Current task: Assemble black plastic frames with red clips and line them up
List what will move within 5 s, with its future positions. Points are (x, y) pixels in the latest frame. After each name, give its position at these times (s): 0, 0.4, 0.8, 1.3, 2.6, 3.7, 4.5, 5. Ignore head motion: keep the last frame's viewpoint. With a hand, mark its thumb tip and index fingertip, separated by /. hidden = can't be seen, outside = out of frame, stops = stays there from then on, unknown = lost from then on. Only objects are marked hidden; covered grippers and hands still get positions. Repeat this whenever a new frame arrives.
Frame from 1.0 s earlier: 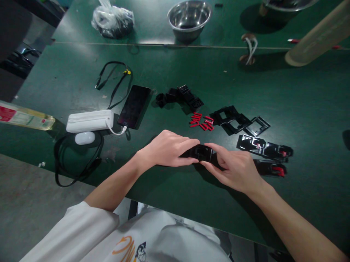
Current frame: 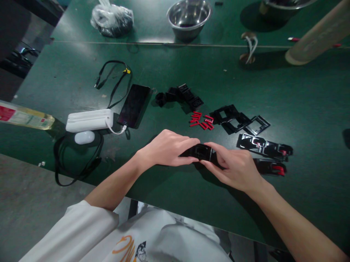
right hand: (204, 160)/(205, 145) (204, 160)/(205, 145) (204, 160)/(204, 144) (203, 160)/(205, 145) (203, 159)/(205, 145) (208, 155)/(208, 147) (208, 155)/(209, 154) (209, 155)/(208, 156)

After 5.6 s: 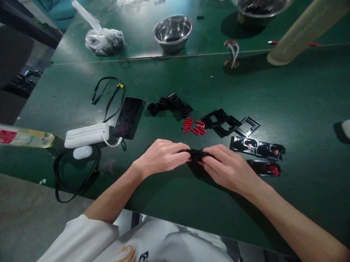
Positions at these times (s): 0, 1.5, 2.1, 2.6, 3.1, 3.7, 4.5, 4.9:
right hand: (205, 161)/(203, 166) (205, 161)/(206, 167) (204, 162)/(206, 168) (204, 162)/(205, 168) (205, 163)/(209, 169) (205, 161)/(203, 157) stops

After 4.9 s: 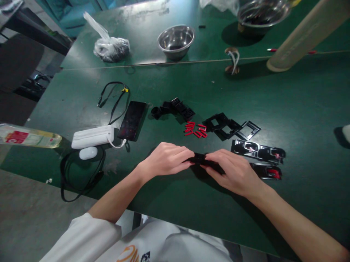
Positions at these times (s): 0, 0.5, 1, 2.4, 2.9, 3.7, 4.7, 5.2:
right hand: (206, 164)/(204, 161) (207, 164)/(205, 161) (206, 164)/(205, 161) (207, 163)/(203, 161) (208, 163)/(203, 161) (208, 163)/(206, 162) (208, 163)/(206, 166) (208, 163)/(208, 167)

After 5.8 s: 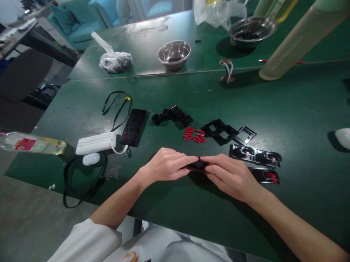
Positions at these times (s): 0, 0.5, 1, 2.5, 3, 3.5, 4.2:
left hand: (192, 168)/(196, 160) (190, 170)/(196, 162) (190, 169)/(197, 165) (192, 172)/(187, 166) (193, 174)/(189, 165) stops
right hand: (208, 169)/(206, 173) (209, 172)/(206, 176) (207, 174)/(205, 177) (204, 176)/(199, 175) (204, 174)/(202, 165) (203, 174)/(201, 162) (203, 173)/(201, 162)

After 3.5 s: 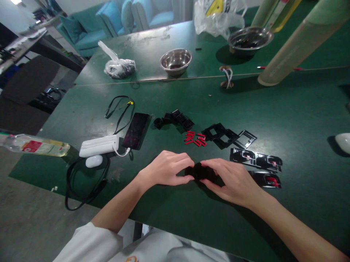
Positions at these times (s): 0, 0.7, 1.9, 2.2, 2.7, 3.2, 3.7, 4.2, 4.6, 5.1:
red plastic clip: (189, 141) (189, 141) (189, 141) (189, 141) (189, 139) (188, 140) (188, 142) (187, 144) (186, 145) (186, 148)
left hand: (194, 176)/(191, 168) (194, 176)/(191, 168) (192, 162)/(190, 150) (190, 156)/(188, 143) (188, 156)/(187, 143) (187, 156)/(187, 144) (185, 154)/(186, 145) (184, 153)/(186, 148) (183, 153)/(184, 150) (182, 152)/(181, 154)

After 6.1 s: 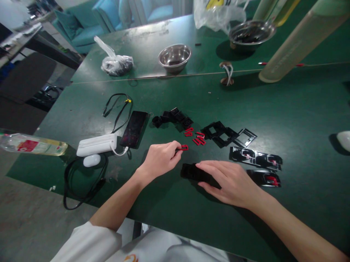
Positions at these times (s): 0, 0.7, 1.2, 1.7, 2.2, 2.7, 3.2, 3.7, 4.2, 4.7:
red plastic clip: (183, 148) (185, 147) (184, 147) (185, 148) (186, 150) (189, 151) (193, 157) (195, 160) (196, 161) (197, 163)
left hand: (180, 150)/(179, 150) (180, 149)/(179, 151) (180, 148)/(179, 148) (180, 147)/(180, 148) (181, 148)/(180, 148) (182, 149)/(182, 150) (187, 154)/(186, 154) (189, 157)/(188, 158) (191, 160)/(190, 158) (192, 161)/(191, 161)
right hand: (202, 180)/(197, 167) (201, 180)/(199, 165) (201, 180)/(199, 165) (201, 179)/(199, 164) (201, 180)/(198, 164) (205, 176)/(199, 164) (206, 175)/(198, 162) (206, 178)/(195, 164) (208, 178)/(197, 165) (208, 171)/(204, 165)

